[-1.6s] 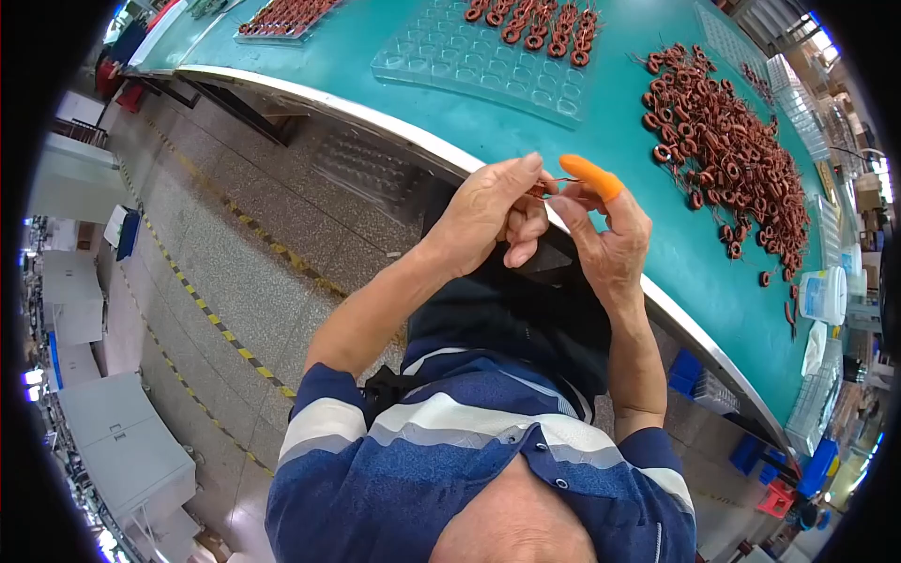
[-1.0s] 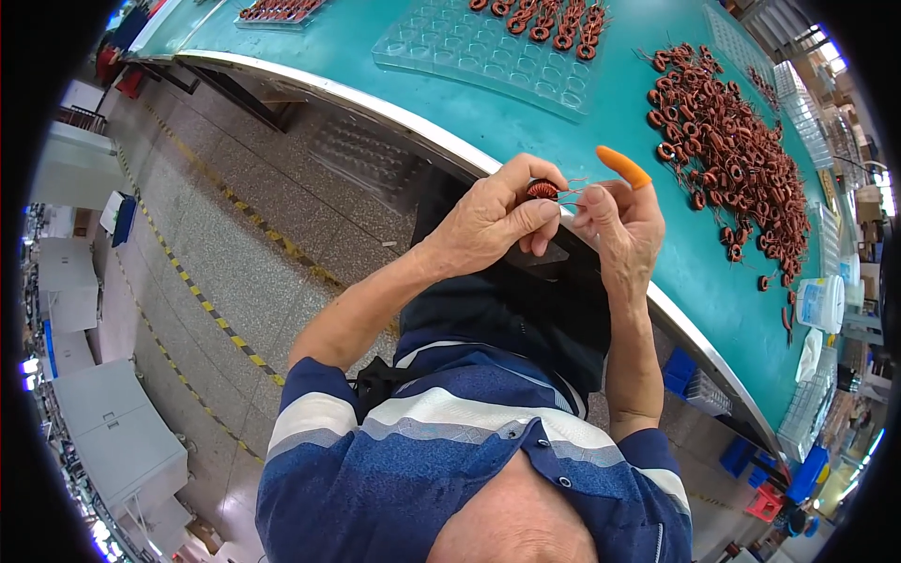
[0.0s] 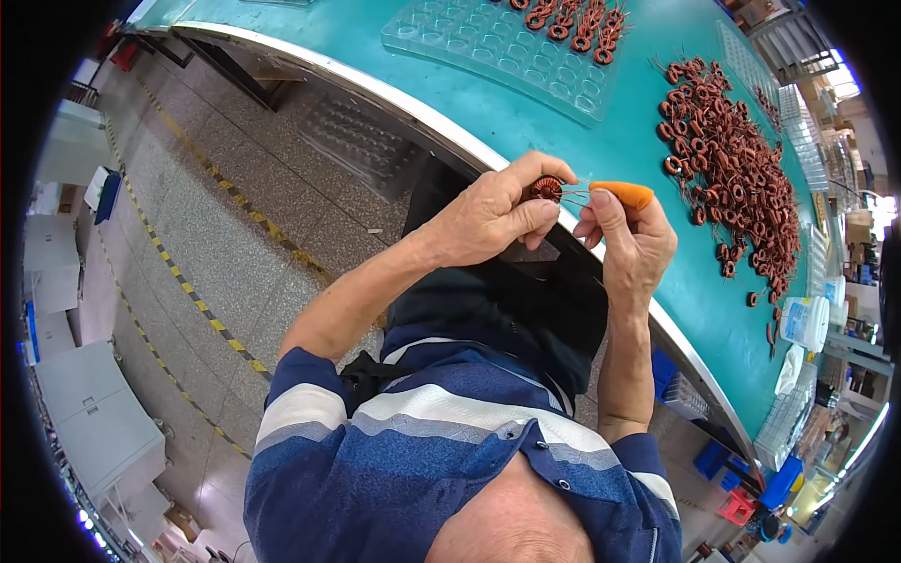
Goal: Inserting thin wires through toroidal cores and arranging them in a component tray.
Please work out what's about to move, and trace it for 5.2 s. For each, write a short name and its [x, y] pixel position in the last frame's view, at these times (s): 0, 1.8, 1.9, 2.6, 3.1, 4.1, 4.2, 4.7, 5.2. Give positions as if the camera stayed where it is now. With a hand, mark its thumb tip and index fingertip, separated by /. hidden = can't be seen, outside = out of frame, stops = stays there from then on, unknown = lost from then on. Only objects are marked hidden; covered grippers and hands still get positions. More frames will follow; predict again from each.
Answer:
copper-wound toroidal coil with wire leads: [546, 190] [562, 186] [563, 184] [561, 191] [567, 183] [529, 170] [525, 174] [532, 177] [554, 42]
left hand: [555, 203]/[565, 187] [574, 208]/[586, 183] [573, 207]/[586, 181] [574, 213]/[585, 190] [570, 209]/[585, 188] [539, 179]/[552, 169] [539, 193]/[550, 174] [543, 194]/[552, 178] [527, 96]/[519, 59]
right hand: [600, 190]/[594, 186] [621, 230]/[619, 216] [639, 227]/[635, 207] [657, 208]/[633, 198] [607, 199]/[600, 202] [585, 205]/[573, 212] [577, 207]/[571, 212] [591, 196]/[612, 182] [589, 36]/[586, 32]

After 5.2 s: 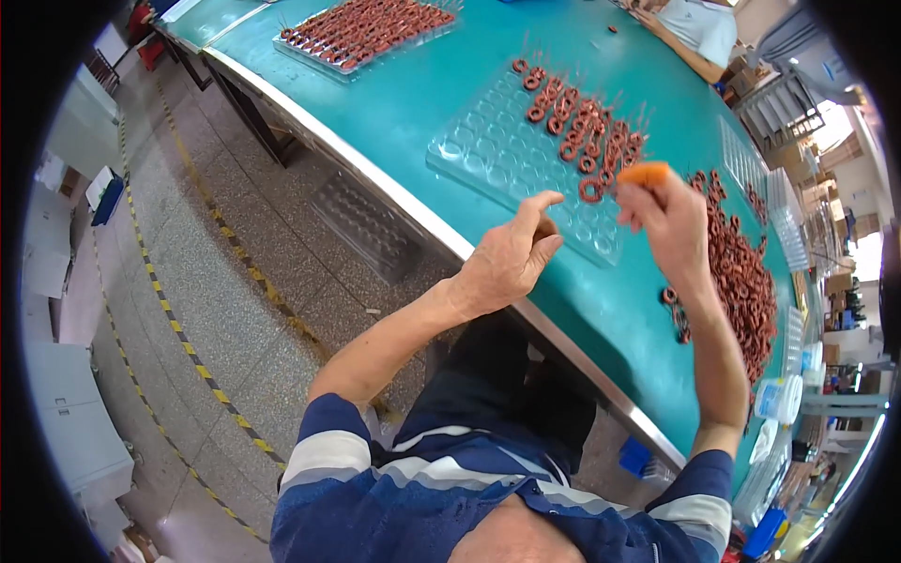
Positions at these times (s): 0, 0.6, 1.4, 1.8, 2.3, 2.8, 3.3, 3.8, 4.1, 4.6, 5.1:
copper-wound toroidal coil with wire leads: [591, 190] [537, 85] stops
copper-wound toroidal coil with wire leads: hidden hidden hidden [681, 252] [699, 245] [699, 257] [700, 252] [705, 242] [703, 242] [705, 236] [704, 225]
left hand: [559, 242]/[556, 201] [551, 240]/[559, 220] [551, 227]/[580, 211] [650, 234]/[655, 212] [712, 239]/[702, 243] [708, 246]/[708, 254] [705, 240]/[704, 244] [712, 227]/[709, 237] [711, 231]/[711, 238] [712, 244]/[713, 236] [717, 242]/[717, 227]
right hand: [623, 187]/[619, 180] [578, 61]/[574, 50] [672, 275]/[672, 255] [689, 253]/[688, 245] [729, 251]/[732, 237] [721, 255]/[718, 245] [717, 256]/[722, 259] [721, 247]/[723, 246] [719, 242]/[716, 238] [728, 242]/[720, 235] [724, 240]/[705, 236]

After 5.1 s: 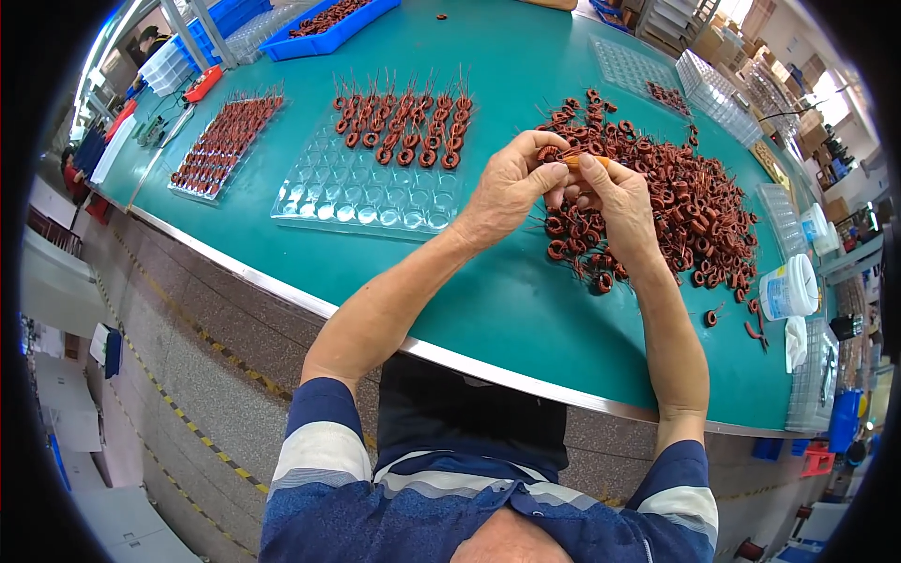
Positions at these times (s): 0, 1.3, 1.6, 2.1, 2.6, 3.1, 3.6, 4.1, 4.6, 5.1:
copper-wound toroidal coil with wire leads: [549, 156] [563, 179] [563, 177] [550, 171] [558, 168] [556, 175] [555, 199] [558, 193] [553, 180] [554, 170]
left hand: [565, 165]/[567, 148] [559, 163]/[568, 185] [573, 178]/[575, 179] [554, 162]/[562, 173] [559, 166]/[570, 164] [566, 182]/[560, 165] [563, 214]/[563, 193] [560, 206]/[555, 185] [562, 183]/[562, 174] [562, 169]/[572, 169]
right hand: [585, 157]/[567, 165] [583, 169]/[583, 170] [593, 162]/[588, 175] [581, 170]/[571, 177] [585, 162]/[575, 169] [582, 161]/[575, 184] [575, 175]/[573, 191] [578, 179]/[577, 184] [579, 172]/[573, 169] [595, 155]/[595, 149]

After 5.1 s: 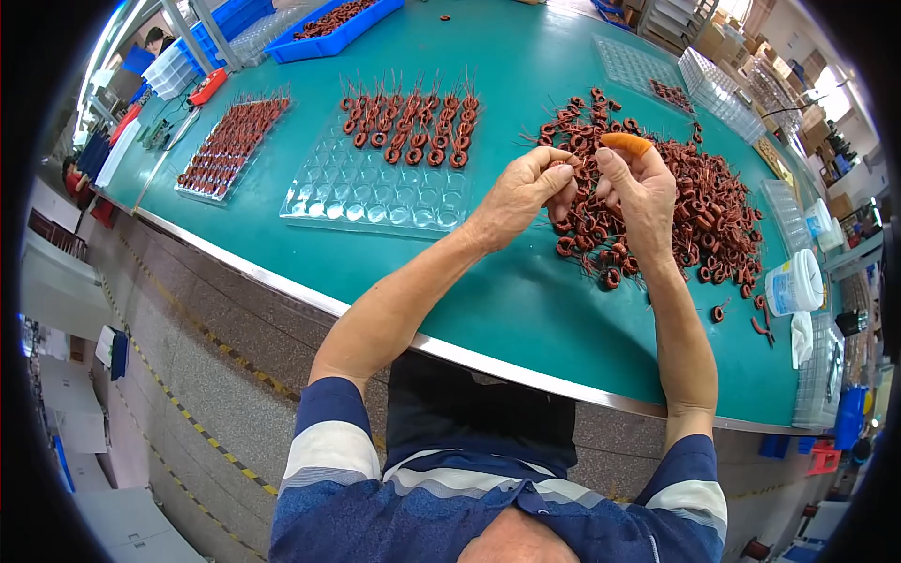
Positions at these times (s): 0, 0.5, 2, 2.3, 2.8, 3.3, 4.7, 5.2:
copper-wound toroidal coil with wire leads: [560, 167] [556, 174] [563, 177] [545, 160] [561, 179] [454, 102] hidden hidden
left hand: [568, 166]/[578, 166] [567, 172]/[572, 173] [576, 179]/[573, 169] [560, 162]/[552, 152] [573, 182]/[568, 170] [505, 197]/[507, 166] [150, 467]/[99, 427] unknown
right hand: [601, 152]/[601, 146] [593, 155]/[584, 151] [595, 159]/[585, 157] [610, 146]/[603, 141] [594, 163]/[589, 157] [504, 72]/[500, 72] [464, 137]/[450, 129] [551, 221]/[534, 205]

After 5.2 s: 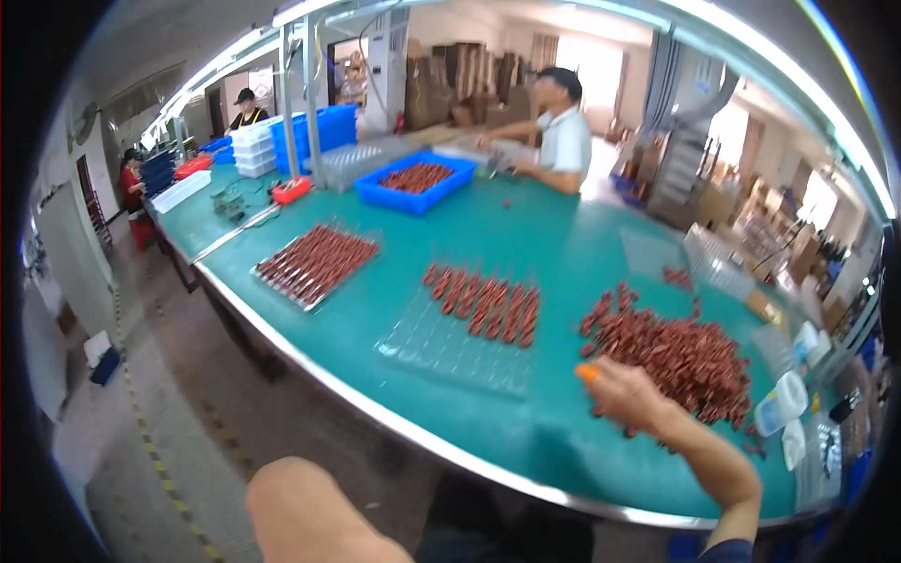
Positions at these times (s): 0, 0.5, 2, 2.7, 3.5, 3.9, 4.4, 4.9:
copper-wound toroidal coil with wire leads: hidden hidden hidden hidden [542, 385] [549, 399] [551, 402] [546, 395]
left hand: [717, 536]/[765, 494] outside [337, 535]/[352, 528] [393, 412]/[390, 402] [553, 385]/[551, 369] [549, 391]/[564, 386] [546, 387]/[557, 390] [544, 383]/[554, 392]
right hand: [595, 389]/[585, 377] [591, 389]/[584, 377] [598, 314]/[596, 306] [578, 321]/[570, 307] [563, 365]/[561, 359] [565, 375]/[560, 375] [562, 385]/[569, 384] [576, 372]/[567, 374]

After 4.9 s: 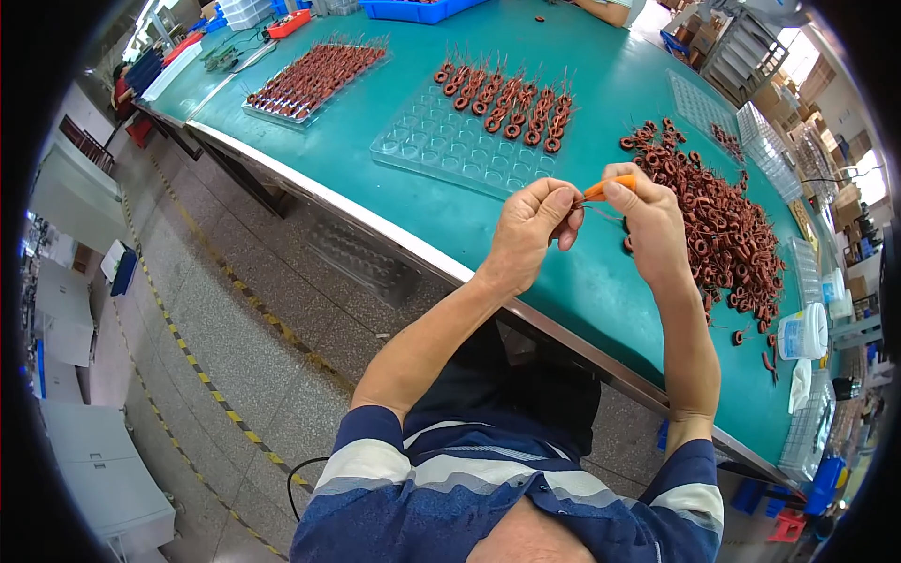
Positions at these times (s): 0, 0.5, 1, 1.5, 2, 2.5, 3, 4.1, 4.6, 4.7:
copper-wound toroidal coil with wire leads: [570, 207] [543, 202] [542, 199] [535, 186] [545, 202] [548, 199] [528, 202] [526, 192] [547, 210] [548, 210]
left hand: [569, 189]/[581, 204] [560, 192]/[565, 196] [552, 203]/[557, 191] [550, 194]/[552, 175] [559, 210]/[559, 191] [557, 210]/[560, 192] [541, 206]/[546, 195] [543, 196]/[539, 191] [556, 235]/[557, 204] [558, 235]/[555, 203]
right hand: [610, 185]/[599, 187] [592, 182]/[579, 185] [588, 179]/[571, 181] [571, 191]/[544, 200] [582, 209]/[578, 205] [594, 185]/[573, 200] [580, 191]/[596, 155] [580, 194]/[577, 207] [570, 198]/[569, 217] [568, 202]/[571, 215]

